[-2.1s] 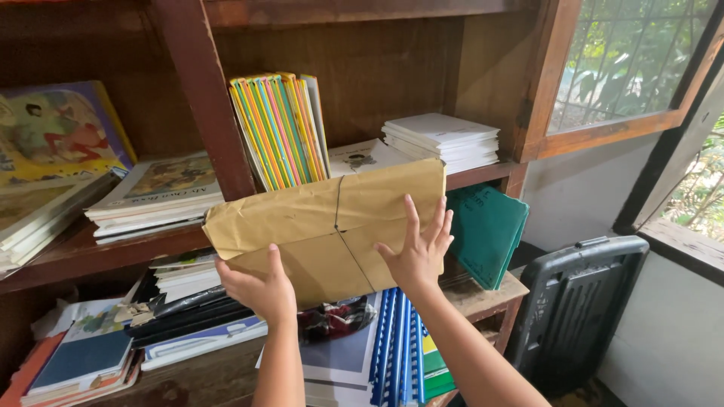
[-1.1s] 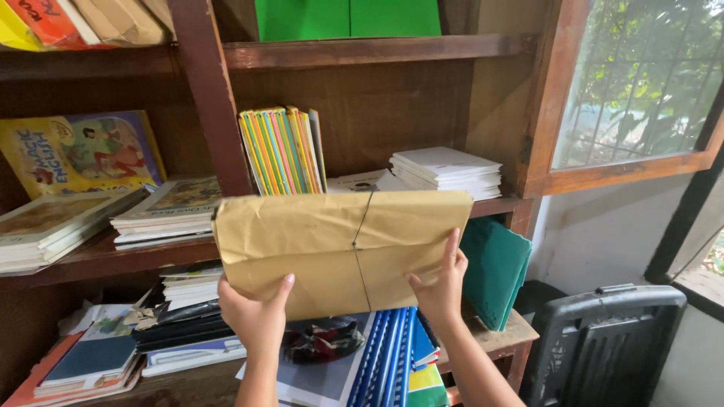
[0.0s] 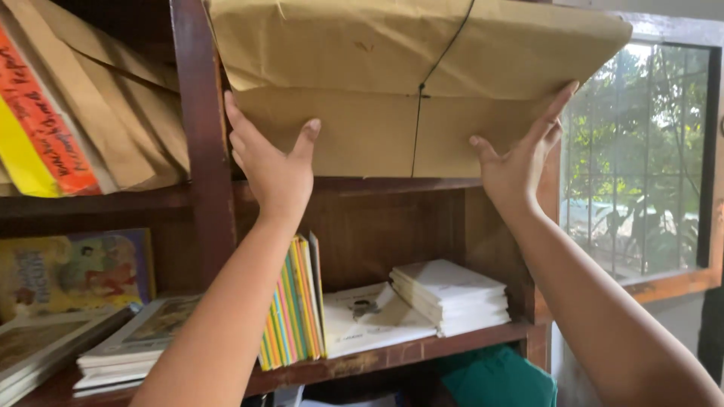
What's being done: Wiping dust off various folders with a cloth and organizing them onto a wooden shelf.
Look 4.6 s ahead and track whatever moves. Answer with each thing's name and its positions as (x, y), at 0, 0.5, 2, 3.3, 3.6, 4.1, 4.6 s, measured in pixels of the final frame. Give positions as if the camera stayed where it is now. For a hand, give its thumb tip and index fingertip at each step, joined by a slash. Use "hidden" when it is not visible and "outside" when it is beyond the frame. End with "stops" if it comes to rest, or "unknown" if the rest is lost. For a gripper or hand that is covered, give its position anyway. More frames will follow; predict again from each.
brown paper envelope folder with cord: (407, 88) (374, 83) (353, 106) (348, 122) stops
left hand: (314, 126)/(226, 96) (317, 109)/(261, 100) (321, 155)/(313, 101) (340, 132)/(302, 75) (321, 116)/(291, 70) (369, 165)/(335, 131) (432, 271)/(404, 232)
right hand: (472, 140)/(568, 90) (431, 119)/(495, 68) (413, 145)/(403, 92) (408, 150)/(399, 97) (414, 139)/(414, 89) (436, 174)/(443, 129) (463, 275)/(472, 229)

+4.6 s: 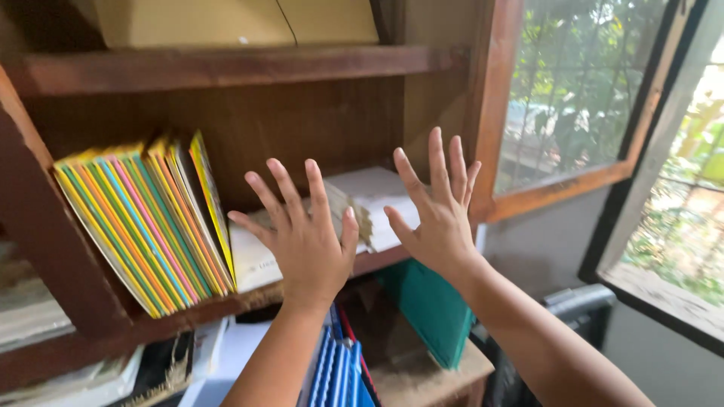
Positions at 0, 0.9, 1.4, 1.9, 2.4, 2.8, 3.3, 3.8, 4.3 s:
teal plastic folder with cord: (430, 311) (430, 311) (430, 311) (430, 311) (430, 311) (417, 308) (413, 322) (390, 348) (319, 392)
left hand: (350, 209)/(311, 163) (405, 307)/(379, 270) (424, 321)/(404, 286) (427, 331)/(407, 295) (417, 336)/(397, 297) (419, 345)/(395, 298) (441, 385)/(412, 317) (413, 376)/(394, 338) (295, 401)/(285, 367)
right hand: (389, 211)/(398, 154) (431, 317)/(431, 272) (433, 325)/(427, 283) (434, 326)/(431, 282) (434, 313)/(444, 277) (424, 306)/(432, 296) (421, 323)/(428, 308) (371, 361)/(375, 331) outside

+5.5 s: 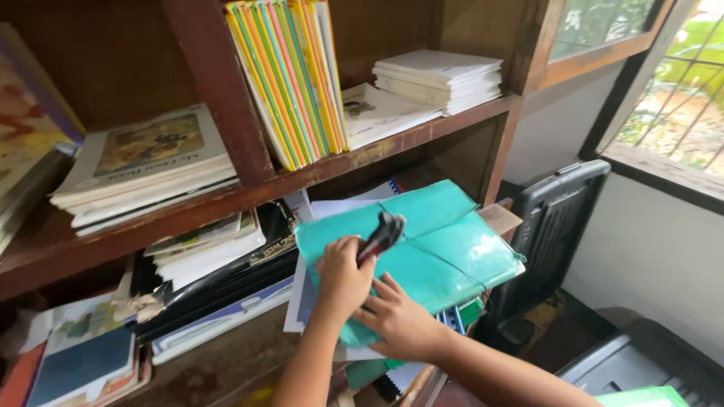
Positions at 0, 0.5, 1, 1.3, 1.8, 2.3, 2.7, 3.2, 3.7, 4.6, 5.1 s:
teal plastic folder with cord: (409, 254) (391, 252) (408, 254) (408, 265) (406, 265) (399, 265) (402, 265) (408, 260) (399, 262) stops
dark red plaid cloth: (381, 237) (398, 261) (396, 279) (424, 211) (425, 188) (476, 213) (402, 246) (393, 257) (383, 268) (458, 216) (438, 250)
left hand: (372, 259)/(366, 253) (375, 277)/(374, 269) (386, 283)/(364, 268) (414, 280)/(374, 255) (414, 283)/(380, 261) (415, 284)/(380, 260) (389, 286)/(367, 261) (344, 270)/(311, 266) (366, 294)/(342, 269) (397, 287)/(373, 265) (407, 288)/(372, 266)
right hand: (375, 345)/(349, 307) (384, 364)/(357, 337) (401, 284)/(377, 263) (424, 215)/(432, 200) (411, 217)/(413, 193) (463, 240)/(465, 221) (409, 276)/(397, 248) (359, 324)/(340, 302) (391, 305)/(381, 286) (447, 249)/(436, 228) (443, 273)/(424, 263)

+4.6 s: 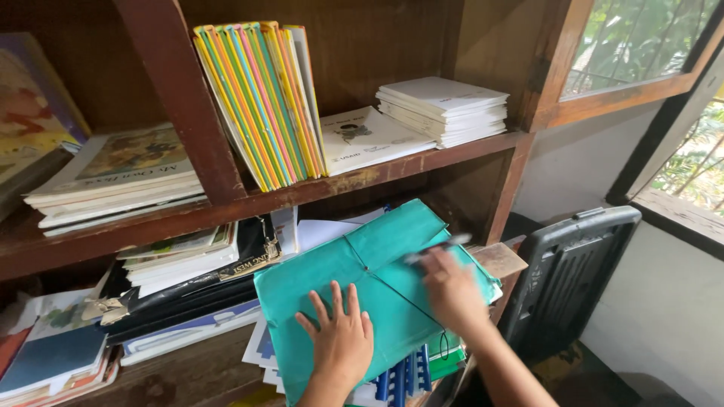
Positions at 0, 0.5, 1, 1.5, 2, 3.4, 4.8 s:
dark red plaid cloth: (436, 251) (402, 284) (372, 288) (371, 273) (438, 241) (405, 289) (384, 253)
left hand: (368, 316)/(349, 289) (379, 318)/(348, 290) (377, 322)/(348, 292) (373, 323)/(350, 299) (380, 320)/(350, 291) (354, 324)/(344, 302) (379, 328)/(363, 297)
right hand: (427, 283)/(419, 259) (413, 308)/(394, 296) (390, 311)/(377, 285) (365, 309)/(360, 281) (416, 263)/(426, 238) (407, 318)/(394, 299) (399, 276)/(385, 252)

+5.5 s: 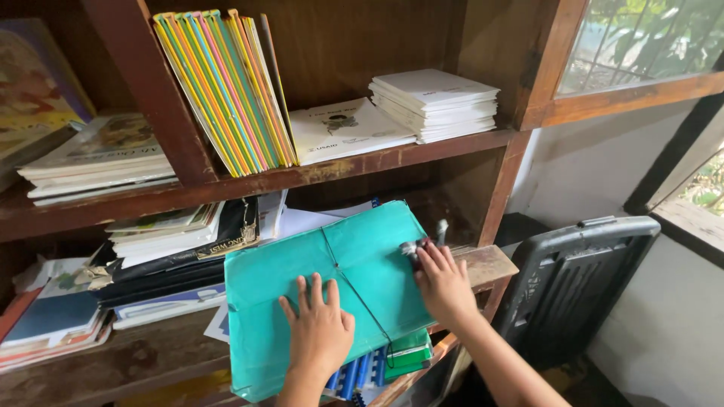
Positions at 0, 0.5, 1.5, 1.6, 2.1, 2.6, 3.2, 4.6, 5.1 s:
teal plastic folder with cord: (337, 296) (338, 296) (326, 299) (323, 301) (322, 298) (313, 302) (446, 251) (337, 293) (339, 288)
dark red plaid cloth: (423, 249) (367, 296) (318, 299) (320, 299) (315, 302) (314, 303) hidden (362, 288) (371, 257)
left hand: (341, 314)/(328, 286) (338, 317)/(327, 288) (297, 356)/(295, 324) (295, 359)/(294, 327) (278, 366)/(278, 339) (233, 350)/(204, 319) (429, 403)/(390, 316) (356, 298)/(351, 264) (342, 287)/(341, 261)
right hand: (414, 278)/(415, 251) (354, 366)/(360, 295) (307, 358)/(306, 309) (309, 360)/(305, 308) (307, 366)/(301, 308) (322, 352)/(301, 309) (478, 295)/(501, 320) (370, 315)/(371, 303) (353, 301)/(357, 265)

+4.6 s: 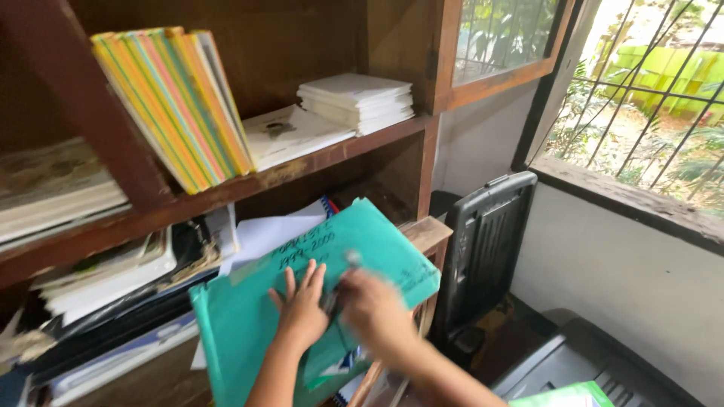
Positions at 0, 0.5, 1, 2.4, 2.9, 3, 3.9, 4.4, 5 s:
teal plastic folder with cord: (311, 300) (309, 295) (302, 293) (299, 295) (301, 300) (302, 301) (299, 298) (296, 299) (296, 303)
dark red plaid cloth: (342, 283) (340, 253) (334, 257) (359, 240) (340, 226) (318, 242) (344, 254) (332, 273) (351, 279)
left hand: (331, 298)/(317, 268) (312, 293)/(305, 269) (313, 294)/(303, 269) (313, 294)/(306, 269) (316, 296)/(307, 271) (315, 299)/(308, 270) (311, 295)/(306, 273) (310, 298)/(304, 274) (297, 312)/(299, 285)
right hand: (356, 305)/(353, 295) (334, 298)/(329, 265) (327, 292)/(324, 261) (334, 260)/(345, 240) (315, 250)/(325, 231) (303, 268)/(308, 247) (318, 280)/(329, 257) (315, 298)/(317, 278) (330, 303)/(334, 279)

